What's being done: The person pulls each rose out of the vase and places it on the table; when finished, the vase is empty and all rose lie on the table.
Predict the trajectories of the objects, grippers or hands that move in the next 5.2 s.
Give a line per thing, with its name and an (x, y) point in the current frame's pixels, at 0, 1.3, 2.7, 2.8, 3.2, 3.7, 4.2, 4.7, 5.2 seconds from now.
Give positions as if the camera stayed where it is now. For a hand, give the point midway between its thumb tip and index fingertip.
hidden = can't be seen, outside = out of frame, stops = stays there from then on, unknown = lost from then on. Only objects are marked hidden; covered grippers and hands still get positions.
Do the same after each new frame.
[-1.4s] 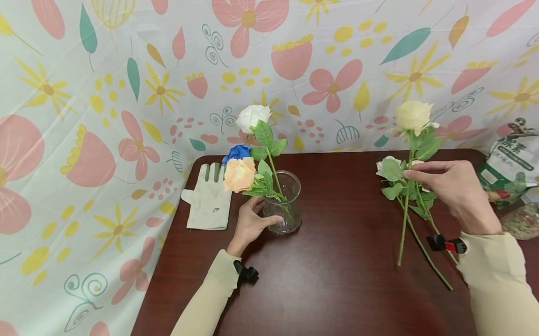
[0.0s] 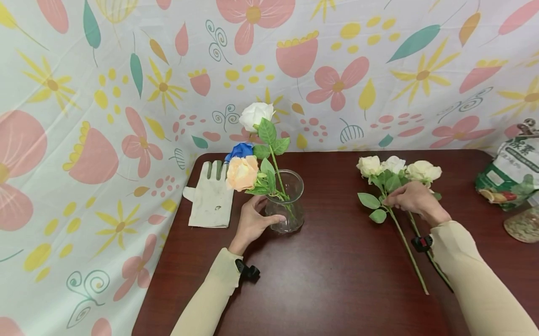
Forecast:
right hand: (392, 202) (394, 207) (373, 183) (368, 181) (340, 173) (306, 169) (287, 166) (283, 165) (282, 164)

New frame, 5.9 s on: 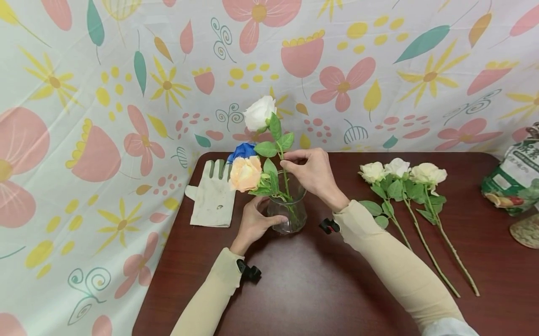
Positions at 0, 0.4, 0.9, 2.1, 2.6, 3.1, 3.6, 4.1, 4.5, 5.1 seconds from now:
white rose: (260, 114) (265, 109) (274, 101) (305, 74) (325, 64) (347, 54) (373, 45) (406, 35) (450, 22) (467, 34)
right hand: (290, 160) (293, 158) (298, 153) (312, 139) (323, 133) (335, 128) (351, 121) (372, 116) (396, 111) (420, 124)

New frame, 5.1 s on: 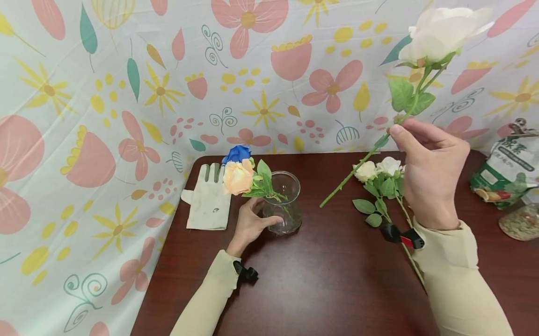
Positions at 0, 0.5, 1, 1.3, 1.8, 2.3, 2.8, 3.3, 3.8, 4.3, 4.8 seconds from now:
white rose: (442, 37) (411, 74) (375, 109) (362, 129) (349, 151) (341, 164) (338, 172) stops
right hand: (404, 123) (404, 144) (392, 164) (385, 175) (376, 188) (370, 196) (369, 201) (370, 203) (371, 203) (371, 200) (372, 195)

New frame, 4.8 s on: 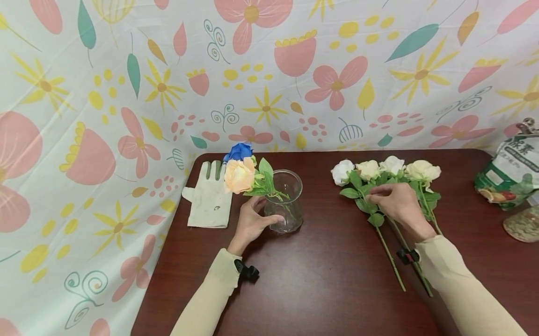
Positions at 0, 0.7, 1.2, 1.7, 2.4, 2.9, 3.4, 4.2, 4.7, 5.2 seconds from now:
peach rose: (240, 175) (240, 175) (240, 175) (240, 175) (239, 174) (238, 174) (238, 174) (239, 168) (242, 159) (251, 149)
right hand: (375, 195) (362, 183) (328, 182) (291, 187) (281, 191) (276, 191) (275, 190) (278, 188) (281, 182) (287, 175)

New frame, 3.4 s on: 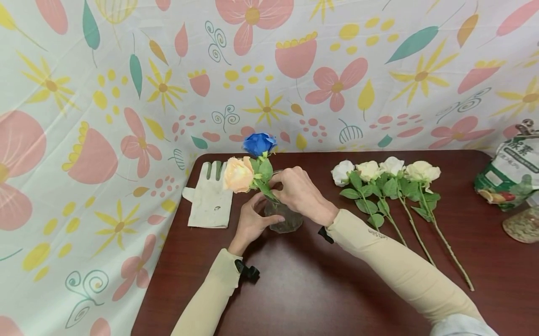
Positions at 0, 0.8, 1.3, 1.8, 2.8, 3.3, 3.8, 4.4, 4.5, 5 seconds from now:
peach rose: (238, 175) (239, 168) (243, 159) (251, 149) (281, 124) (309, 105) (347, 88) (394, 75) (392, 79) (362, 111)
right hand: (275, 190) (279, 188) (281, 183) (287, 176) (305, 165) (322, 155) (339, 146) (369, 141) (370, 144) (367, 161)

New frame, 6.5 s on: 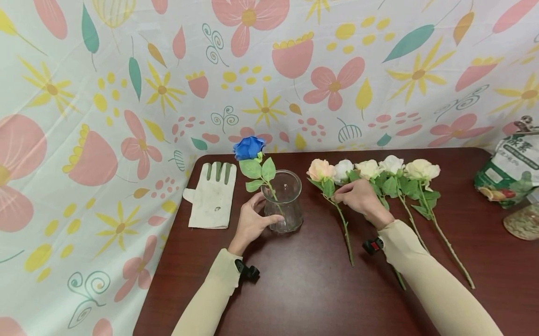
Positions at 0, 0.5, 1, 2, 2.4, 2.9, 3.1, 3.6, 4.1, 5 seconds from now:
blue rose: (248, 148) (248, 148) (248, 148) (248, 148) (248, 148) (248, 148) (248, 148) (248, 148) (251, 147) (238, 154)
right hand: (342, 197) (340, 200) (341, 201) (342, 191) (337, 182) (314, 183) (303, 183) (283, 184) (278, 191) (283, 188)

